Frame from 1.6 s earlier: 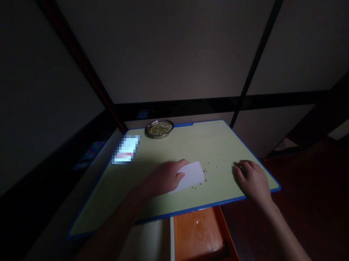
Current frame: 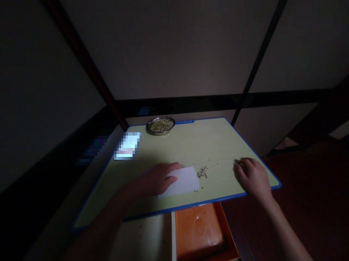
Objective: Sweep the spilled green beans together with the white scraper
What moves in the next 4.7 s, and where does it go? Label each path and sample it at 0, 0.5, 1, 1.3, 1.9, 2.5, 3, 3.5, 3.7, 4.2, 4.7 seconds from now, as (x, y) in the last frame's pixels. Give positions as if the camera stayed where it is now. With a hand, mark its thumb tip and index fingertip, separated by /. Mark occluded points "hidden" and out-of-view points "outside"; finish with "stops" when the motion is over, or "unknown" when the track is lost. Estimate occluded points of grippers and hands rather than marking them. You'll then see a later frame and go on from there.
white plastic scraper: (179, 182) (181, 184) (184, 181) (186, 185) (188, 189) (186, 189) (195, 189) (236, 156) (230, 155) (223, 170) (227, 173)
left hand: (176, 178)/(181, 174) (177, 183)/(182, 178) (180, 181)/(184, 174) (185, 180)/(189, 176) (188, 183)/(192, 181) (188, 186)/(191, 184) (191, 183)/(188, 187) (160, 158)/(162, 156) stops
right hand: (238, 166)/(239, 163) (239, 166)/(239, 163) (238, 167)/(239, 163) (238, 167)/(239, 163) (238, 167)/(239, 163) (233, 171)/(231, 164) (206, 187)/(206, 187) (239, 151)/(236, 150) (231, 151)/(231, 151) (223, 164)/(226, 164) (229, 170)/(234, 171)

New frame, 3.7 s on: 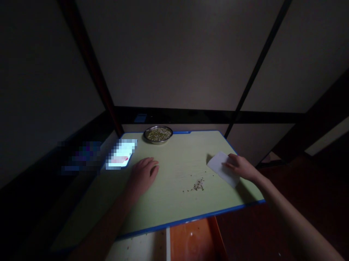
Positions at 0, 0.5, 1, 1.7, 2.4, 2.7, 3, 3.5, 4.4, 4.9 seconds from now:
white plastic scraper: (225, 168) (219, 182) (223, 186) (203, 171) (216, 167) (223, 168) (218, 172) (217, 178) (192, 176) (202, 177)
loose green beans: (198, 185) (199, 186) (198, 187) (188, 187) (193, 178) (193, 178) (192, 177) (193, 179) (189, 189) (189, 180)
right hand: (226, 164)/(226, 164) (219, 176)/(222, 177) (225, 183)/(229, 184) (202, 170)/(205, 171) (213, 162)/(218, 164) (220, 164)/(223, 166) (216, 168)/(219, 170) (216, 175)/(219, 178) (195, 174)/(196, 177) (205, 174)/(201, 177)

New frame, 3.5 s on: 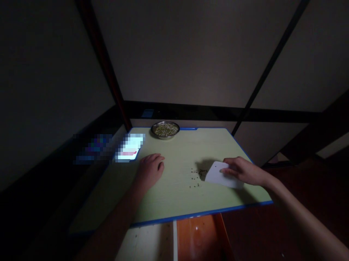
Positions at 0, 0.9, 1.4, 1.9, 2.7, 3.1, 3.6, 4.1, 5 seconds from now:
white plastic scraper: (224, 175) (200, 172) (209, 173) (206, 173) (202, 173) (201, 169) (208, 164) (222, 173) (196, 182)
loose green beans: (200, 175) (195, 184) (195, 176) (193, 174) (191, 173) (189, 171) (189, 169) (190, 173) (190, 173)
right hand: (223, 172)/(227, 175) (203, 170)/(203, 173) (212, 171)/(208, 174) (211, 170)/(208, 174) (208, 169)/(203, 173) (204, 167)/(203, 170) (211, 162)/(213, 164) (221, 166)/(225, 167) (195, 173)/(197, 172)

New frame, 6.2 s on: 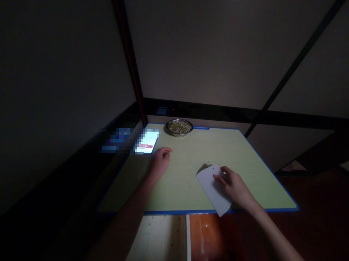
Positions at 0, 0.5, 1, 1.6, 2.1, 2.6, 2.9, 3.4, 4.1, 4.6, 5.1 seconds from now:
white plastic scraper: (215, 188) (196, 184) (184, 181) (172, 189) (168, 194) (168, 195) (166, 198) (166, 191) (235, 161) (224, 170) (222, 166)
left hand: (168, 154)/(172, 152) (170, 152)/(172, 150) (149, 162)/(151, 161) (130, 168)/(131, 167) (130, 169)/(132, 168) (130, 169)/(131, 168) (130, 168)/(131, 168) (135, 167)/(136, 168) (168, 155)/(168, 160) stops
right hand: (217, 177)/(217, 175) (200, 173)/(201, 170) (184, 172)/(185, 169) (169, 181)/(170, 178) (162, 187)/(163, 184) (161, 188)/(162, 186) (159, 191)/(161, 187) (167, 181)/(170, 178) (233, 151)/(234, 153) (224, 158)/(224, 160) (220, 157)/(223, 158)

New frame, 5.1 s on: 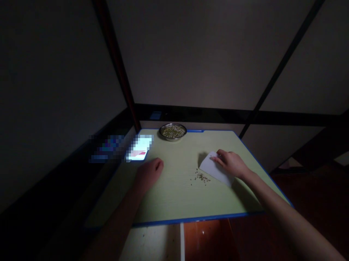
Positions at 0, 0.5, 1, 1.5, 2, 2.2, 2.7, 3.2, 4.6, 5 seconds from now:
white plastic scraper: (216, 169) (223, 173) (225, 177) (216, 179) (208, 178) (206, 178) (196, 175) (209, 179) (205, 180) (213, 179)
loose green beans: (201, 178) (199, 181) (200, 182) (199, 183) (197, 183) (196, 183) (193, 187) stops
right hand: (214, 160)/(218, 160) (220, 163)/(224, 164) (221, 168)/(226, 169) (215, 170)/(220, 171) (208, 169)/(211, 171) (205, 169)/(208, 170) (198, 163)/(201, 164) (208, 168)/(212, 169) (206, 168)/(210, 169) (213, 169)/(216, 170)

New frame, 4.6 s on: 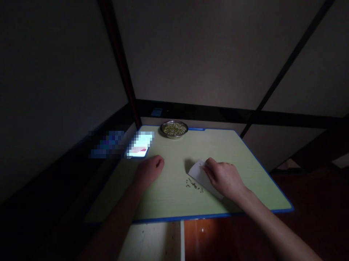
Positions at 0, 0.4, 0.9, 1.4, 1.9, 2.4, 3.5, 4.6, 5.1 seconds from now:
white plastic scraper: (206, 178) (215, 177) (215, 183) (215, 182) (221, 180) (225, 186) (207, 178) (228, 162) (215, 157)
right hand: (208, 166)/(212, 167) (215, 168)/(218, 169) (215, 174)/(219, 175) (213, 173)/(217, 174) (222, 171)/(227, 173) (226, 179)/(230, 181) (208, 170)/(209, 170) (234, 157)/(233, 158) (217, 150)/(216, 151)

